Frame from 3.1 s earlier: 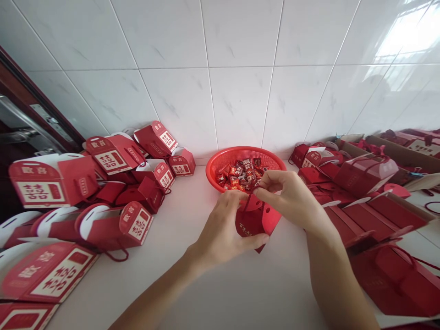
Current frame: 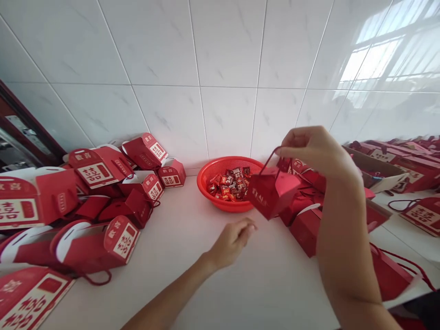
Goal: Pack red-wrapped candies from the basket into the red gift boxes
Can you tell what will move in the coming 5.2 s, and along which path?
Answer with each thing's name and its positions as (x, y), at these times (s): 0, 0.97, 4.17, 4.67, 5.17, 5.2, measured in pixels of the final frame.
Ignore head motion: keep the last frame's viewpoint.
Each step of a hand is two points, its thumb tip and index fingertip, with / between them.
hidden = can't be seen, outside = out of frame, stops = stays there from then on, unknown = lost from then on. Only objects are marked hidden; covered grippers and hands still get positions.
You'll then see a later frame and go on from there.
left hand: (254, 228)/(252, 240) (274, 283)/(273, 289) (276, 289)/(276, 286) (276, 293)/(279, 290) (218, 187)/(219, 191) (205, 171)/(206, 175)

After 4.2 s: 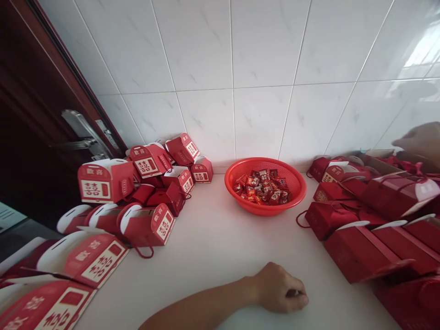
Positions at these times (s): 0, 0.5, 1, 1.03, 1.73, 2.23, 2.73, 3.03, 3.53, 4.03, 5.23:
red gift box with white interior: (181, 149) (181, 149) (181, 149) (181, 149) (185, 150) (206, 153) (244, 195) (257, 218) (259, 241) (260, 231) (250, 235)
left hand: (303, 305)/(304, 302) (304, 309)/(307, 307) (248, 187)/(248, 191) (235, 170)/(236, 174) (189, 140)/(185, 141) (201, 139)/(199, 138) (232, 210)/(231, 213) (237, 240)/(240, 244) (239, 258)/(243, 268) (247, 249)/(250, 253) (244, 226)/(245, 217)

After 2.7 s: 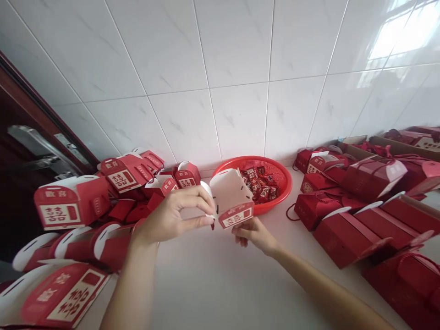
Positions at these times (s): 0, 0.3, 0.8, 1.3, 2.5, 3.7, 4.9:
red gift box with white interior: (230, 199) (246, 220) (250, 244) (250, 233) (241, 238) stops
left hand: (216, 218)/(215, 221) (225, 248)/(228, 252) (229, 267)/(234, 277) (239, 255)/(242, 259) (233, 230)/(235, 220) (245, 191)/(254, 191) (246, 186)/(249, 182)
right hand: (232, 232)/(236, 236) (261, 218)/(267, 225) (266, 212)/(270, 226) (262, 223)/(274, 230) (262, 220)/(271, 235) (266, 216)/(270, 236) (272, 163)/(271, 174)

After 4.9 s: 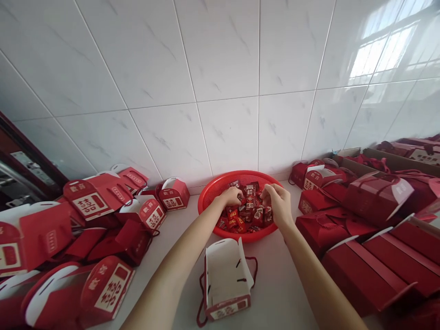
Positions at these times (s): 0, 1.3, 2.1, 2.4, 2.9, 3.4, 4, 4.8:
left hand: (239, 205)/(243, 200) (238, 213)/(244, 212) (242, 225)/(244, 210) (242, 224)/(243, 213) (244, 206)/(243, 208) (243, 199)/(240, 200) (242, 198)/(240, 199) (243, 210)/(243, 206)
right hand: (265, 182)/(266, 195) (253, 190)/(256, 191) (256, 188)/(257, 188) (255, 189)/(256, 189) (256, 188)/(258, 189) (258, 189)/(260, 189) stops

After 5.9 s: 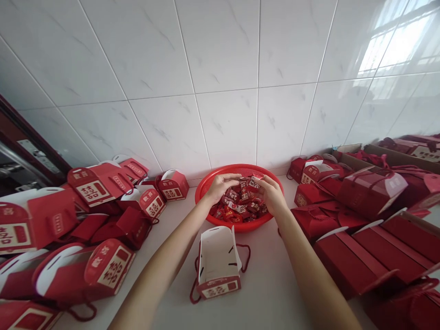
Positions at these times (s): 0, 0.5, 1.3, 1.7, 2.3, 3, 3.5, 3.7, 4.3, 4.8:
left hand: (240, 181)/(244, 177) (242, 189)/(246, 183) (236, 219)/(232, 211) (232, 225)/(236, 214) (234, 220)/(235, 216) (249, 192)/(245, 195) unknown

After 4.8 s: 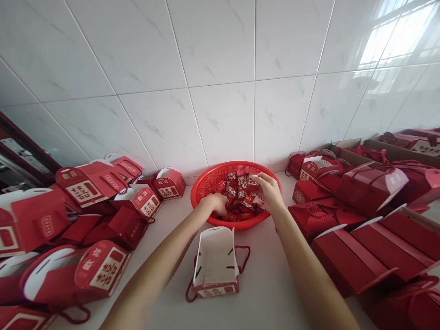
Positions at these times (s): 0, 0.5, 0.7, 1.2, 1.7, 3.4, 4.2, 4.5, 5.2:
red and white wrapped candy: hidden hidden hidden hidden hidden (222, 181) (238, 175) (235, 176) hidden
left hand: (224, 219)/(222, 213) (236, 203)/(239, 198) (234, 189)/(233, 189) (220, 211)/(221, 205) (221, 189)/(229, 188) (223, 176)/(223, 175) (234, 169)/(238, 170) (232, 170)/(235, 170) (218, 190)/(227, 187)

